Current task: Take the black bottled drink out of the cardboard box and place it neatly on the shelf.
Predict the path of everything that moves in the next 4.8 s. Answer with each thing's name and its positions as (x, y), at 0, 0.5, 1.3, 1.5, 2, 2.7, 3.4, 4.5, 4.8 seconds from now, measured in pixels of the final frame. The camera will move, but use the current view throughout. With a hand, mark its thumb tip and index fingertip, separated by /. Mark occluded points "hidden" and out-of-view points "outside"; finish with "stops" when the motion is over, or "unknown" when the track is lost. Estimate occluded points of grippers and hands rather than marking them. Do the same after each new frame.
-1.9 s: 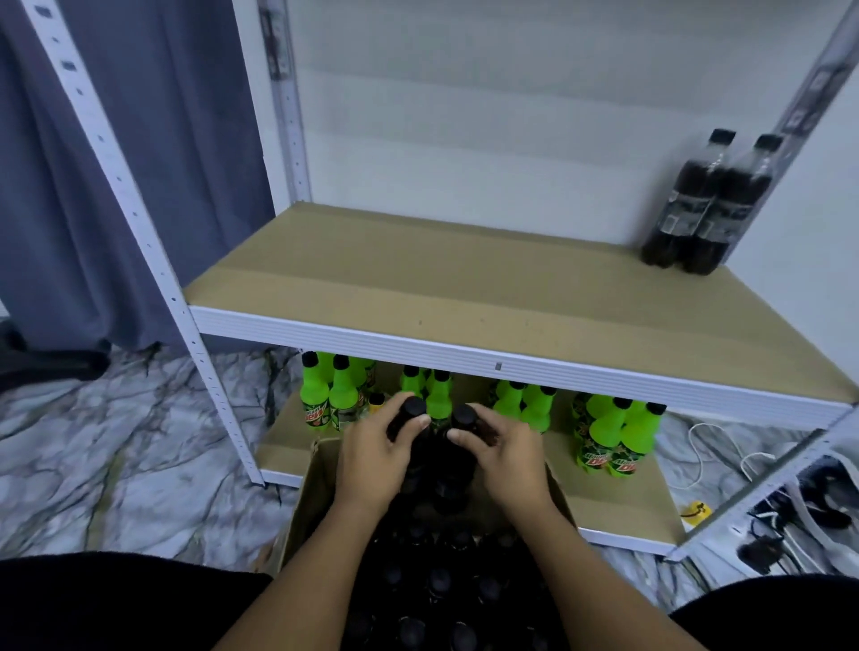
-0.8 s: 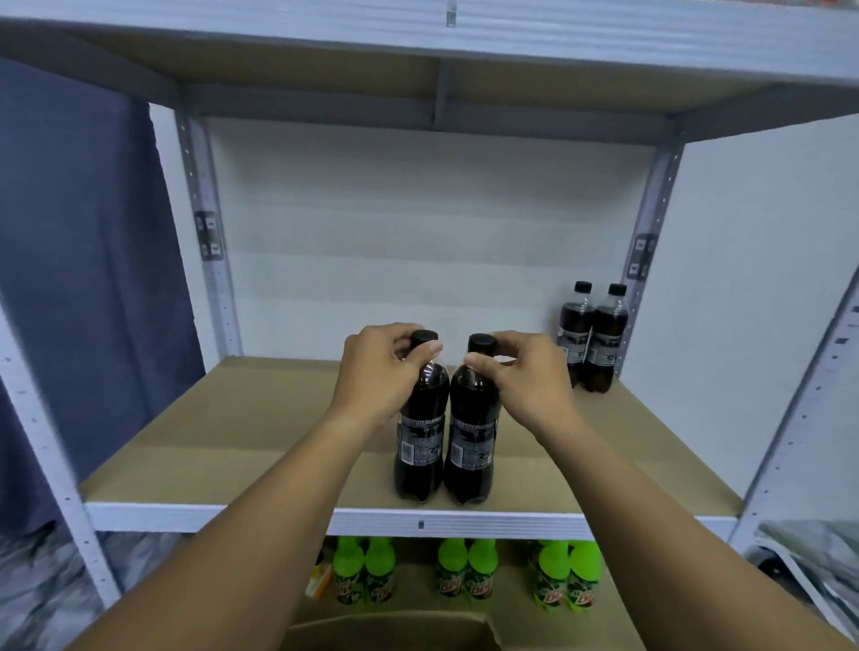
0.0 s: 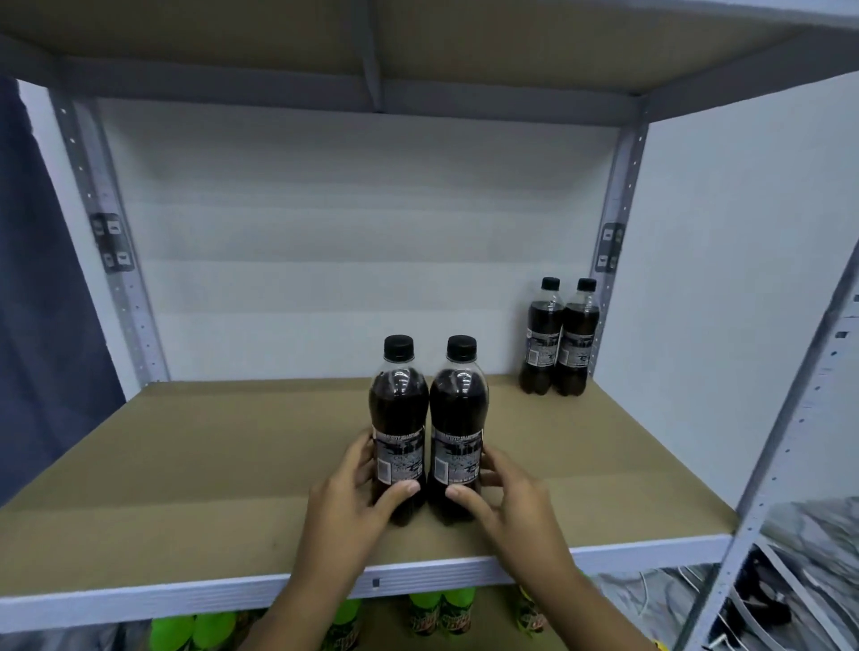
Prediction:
black cola bottle: (399, 430) (458, 366) (460, 347) stops
black cola bottle: (458, 431) (500, 367) (498, 356) stops
black cola bottle: hidden hidden hidden hidden hidden outside outside (400, 456) (398, 456)
black cola bottle: hidden hidden hidden hidden hidden outside outside (461, 456) (460, 457)
left hand: (417, 489)/(389, 429) (473, 409)/(455, 366) (482, 463)/(448, 428) (461, 535)/(449, 499) outside outside outside/(389, 628) (421, 356)/(407, 340) (414, 416)/(368, 352)
right hand: (447, 488)/(460, 441) (494, 409)/(499, 382) (498, 461)/(519, 432) (485, 530)/(499, 492) outside outside outside/(450, 629) (451, 362)/(467, 339) (455, 387)/(491, 334)

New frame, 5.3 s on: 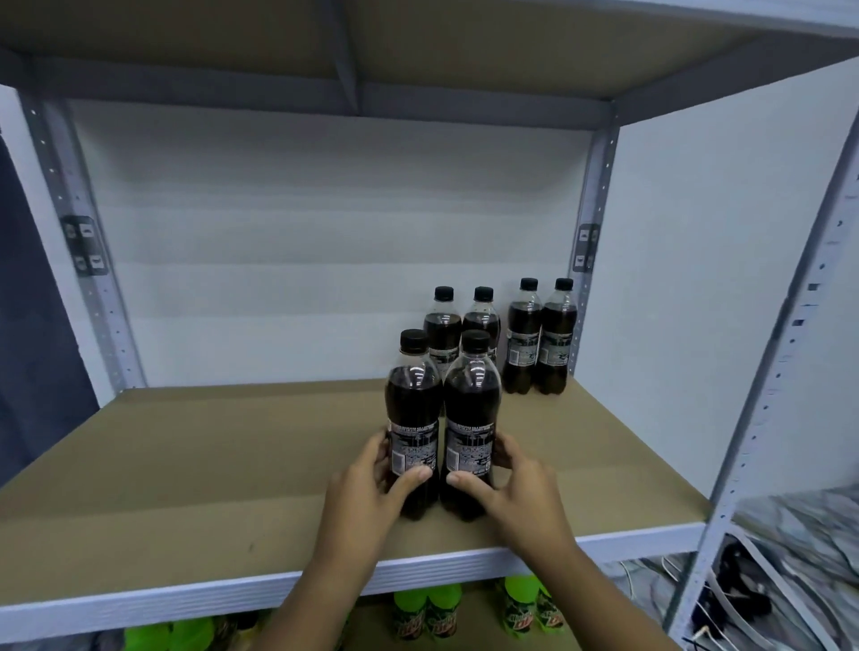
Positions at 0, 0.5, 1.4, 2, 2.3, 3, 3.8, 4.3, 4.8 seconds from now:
black cola bottle: (413, 427) (506, 384) (518, 379) stops
black cola bottle: (471, 428) (553, 385) (558, 379) stops
black cola bottle: hidden hidden hidden hidden outside outside (80, 629) (190, 477) (207, 464)
black cola bottle: hidden hidden hidden hidden outside outside (176, 621) (270, 463) (273, 454)
left hand: (429, 474)/(408, 428) (519, 418)/(487, 388) (490, 489)/(470, 467) outside outside outside (124, 464)/(119, 471) (218, 357)/(211, 362) (241, 491)/(199, 422)
right hand: (447, 478)/(473, 429) (536, 426)/(547, 395) (532, 482)/(549, 448) outside outside outside (189, 486)/(211, 480) (256, 367)/(278, 346) (266, 490)/(312, 421)

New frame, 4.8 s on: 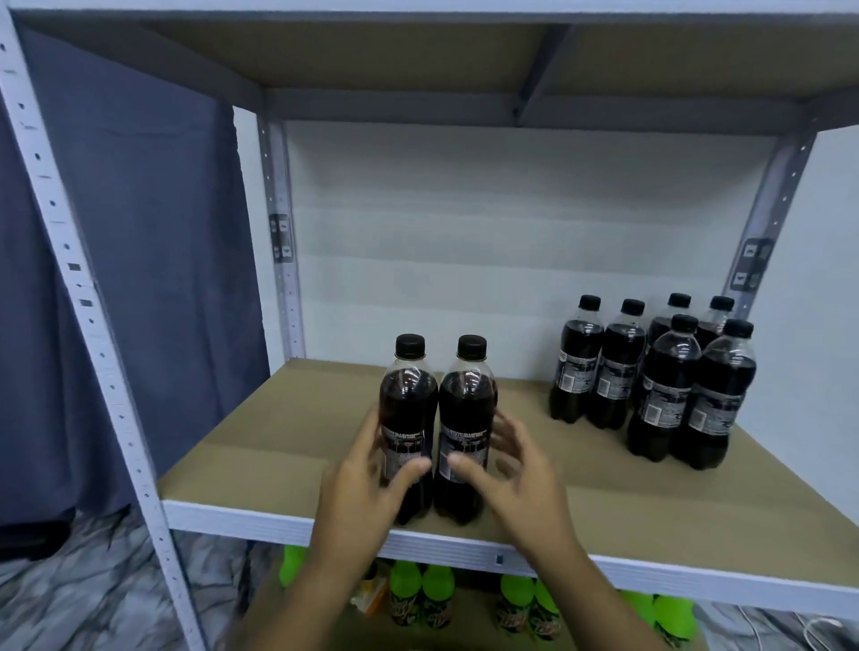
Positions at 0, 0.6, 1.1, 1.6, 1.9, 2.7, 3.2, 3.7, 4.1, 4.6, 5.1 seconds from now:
black cola bottle: (407, 430) (449, 367) (460, 336) stops
black cola bottle: (466, 431) (490, 370) (494, 339) (491, 332) stops
black cola bottle: hidden hidden hidden hidden hidden outside outside outside (466, 551) (526, 471) (525, 454)
black cola bottle: hidden hidden hidden hidden hidden outside outside outside (535, 571) (592, 473) (587, 459)
left hand: (429, 458)/(398, 394) (464, 401)/(441, 365) (471, 362)/(449, 341) (451, 441)/(434, 429) (402, 528)/(399, 514) outside outside (382, 587)/(364, 567) (488, 407)/(473, 413) (554, 351)/(529, 354) (553, 446)/(495, 383)
right hand: (451, 460)/(482, 408) (477, 410)/(488, 388) (484, 371)/(494, 356) (481, 429)/(495, 423) (452, 527)/(469, 496) outside outside (419, 634)/(429, 613) (527, 459)/(532, 444) (585, 372)/(590, 372) (564, 443)/(610, 389)

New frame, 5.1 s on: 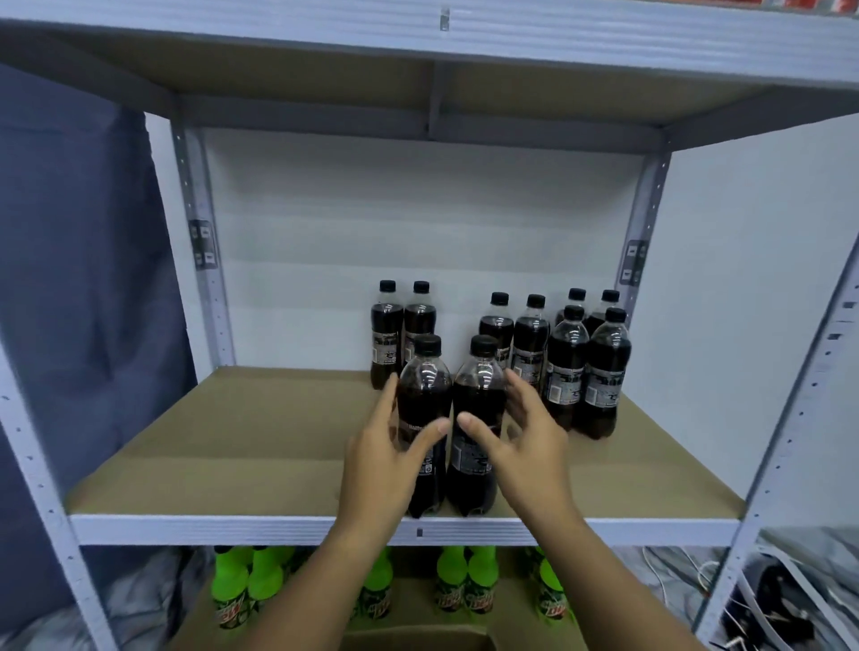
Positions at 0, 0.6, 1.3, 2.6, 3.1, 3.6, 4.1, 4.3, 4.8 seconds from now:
black cola bottle: (424, 427) (431, 388) (431, 360) (431, 350) stops
black cola bottle: (476, 427) (474, 391) (469, 365) (469, 353) stops
black cola bottle: hidden hidden hidden outside outside (372, 644) (463, 458) (484, 435) (494, 428)
black cola bottle: hidden hidden hidden outside outside (433, 645) (525, 459) (542, 433) (545, 426)
left hand: (450, 419)/(404, 369) (446, 424)/(415, 384) (441, 406)/(423, 383) outside outside (396, 572)/(378, 534) (492, 363)/(477, 344) (516, 349)/(497, 332) (524, 371)/(486, 329)
right hand: (460, 416)/(501, 368) (461, 413)/(485, 390) (461, 400)/(481, 390) outside outside (420, 579)/(430, 538) (516, 365)/(527, 345) (536, 350)/(545, 332) (543, 382)/(575, 341)

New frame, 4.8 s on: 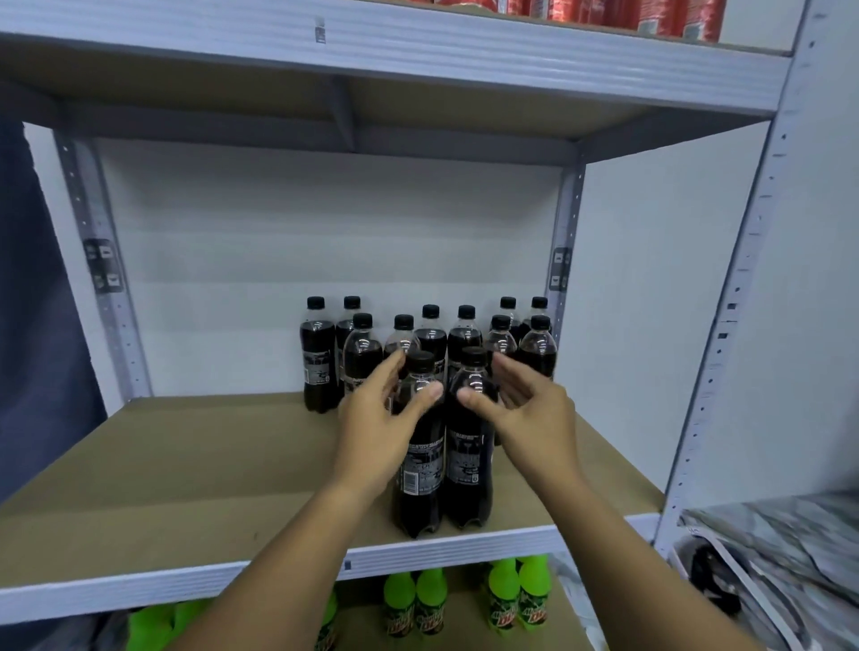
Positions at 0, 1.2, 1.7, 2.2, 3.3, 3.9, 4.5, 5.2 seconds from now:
black cola bottle: (420, 447) (441, 400) stops
black cola bottle: (468, 442) (483, 401) stops
black cola bottle: hidden hidden hidden outside outside (245, 498) (215, 450) (220, 419)
black cola bottle: hidden hidden hidden outside outside (314, 491) (277, 446) (271, 415)
left hand: (440, 389)/(405, 346) (462, 432)/(440, 415) (339, 615)/(334, 586) outside outside (268, 391)/(273, 385) (236, 372)/(234, 356) (239, 472)/(214, 423)
right hand: (460, 398)/(493, 354) (468, 427)/(499, 400) (423, 594)/(441, 552) outside outside/(342, 649) (308, 392)/(317, 380) (266, 367)/(286, 341) (261, 480)/(289, 426)

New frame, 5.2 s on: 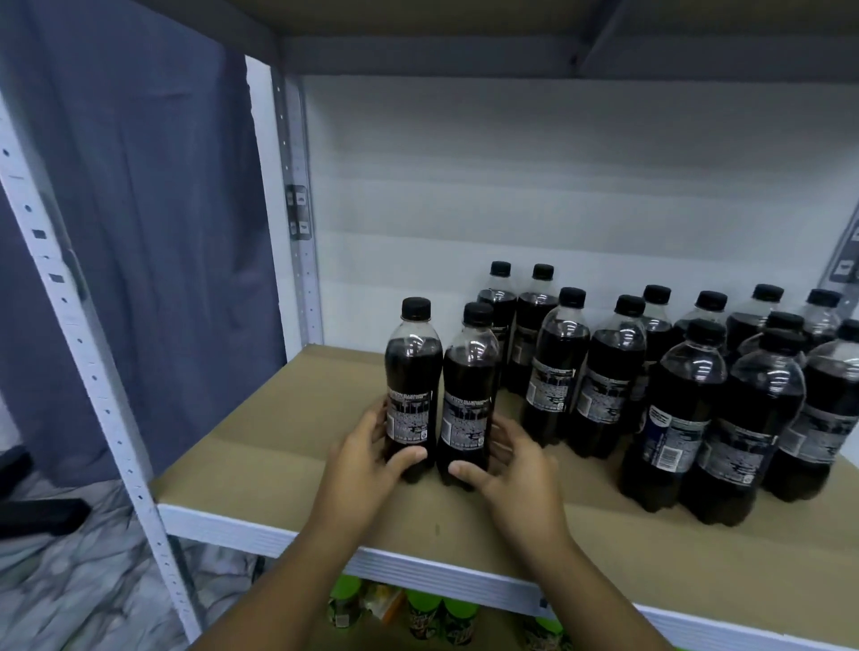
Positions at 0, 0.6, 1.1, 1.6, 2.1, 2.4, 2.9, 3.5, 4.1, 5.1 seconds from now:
black cola bottle: (412, 392) (395, 332) (395, 321) stops
black cola bottle: (468, 399) (437, 337) (436, 325) stops
black cola bottle: hidden hidden hidden hidden hidden outside outside outside (312, 571) (409, 454)
black cola bottle: hidden hidden hidden hidden outside outside outside outside (416, 583) (481, 474)
left hand: (422, 453)/(400, 393) (403, 378)/(391, 347) (397, 417)/(376, 397) (370, 612)/(360, 570) outside outside outside outside (371, 404)/(351, 416) (443, 386)/(391, 321)
right hand: (446, 469)/(477, 411) (422, 392)/(441, 360) (430, 419)/(462, 387) (454, 640)/(478, 575) outside outside outside outside (402, 426)/(420, 386) (455, 453)/(525, 357)

